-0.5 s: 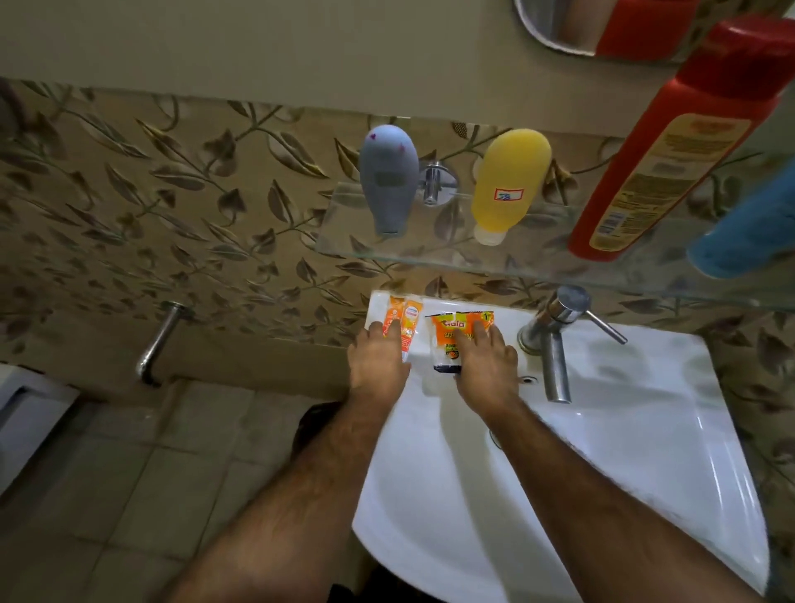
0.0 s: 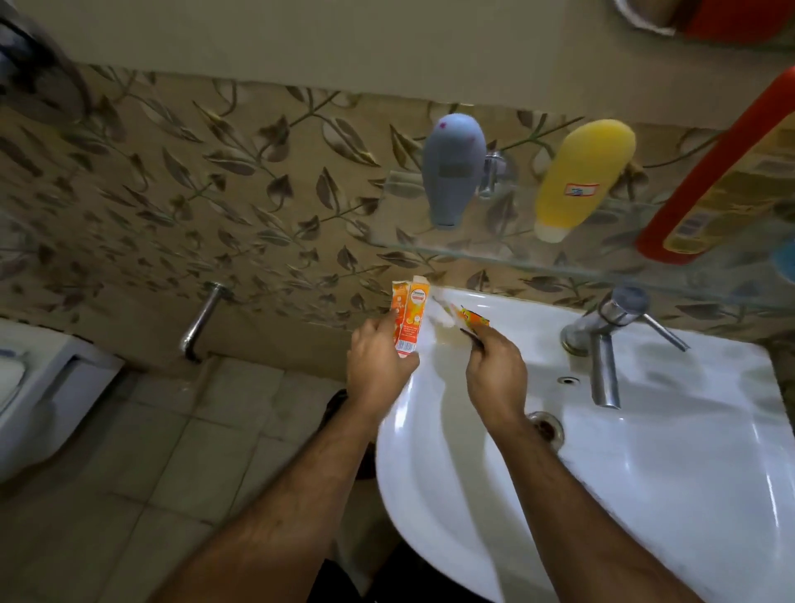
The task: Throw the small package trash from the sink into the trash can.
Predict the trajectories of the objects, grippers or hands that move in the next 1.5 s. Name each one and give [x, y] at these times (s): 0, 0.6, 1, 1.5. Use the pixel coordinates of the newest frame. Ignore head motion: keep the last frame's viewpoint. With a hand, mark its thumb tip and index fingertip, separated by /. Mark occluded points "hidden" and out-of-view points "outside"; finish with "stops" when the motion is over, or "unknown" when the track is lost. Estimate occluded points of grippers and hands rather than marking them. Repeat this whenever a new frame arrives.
orange and white sachets: [409, 315] [268, 352] [302, 420] [335, 431]
square orange and white wrapper: [472, 323] [310, 356] [330, 424] [357, 430]
left hand: [414, 353]/[399, 322] [280, 387]/[269, 358] [310, 446]/[305, 430] [343, 441]/[342, 435]
right hand: [482, 343]/[467, 319] [315, 365]/[308, 361] [325, 429]/[328, 432] [353, 440]/[354, 437]

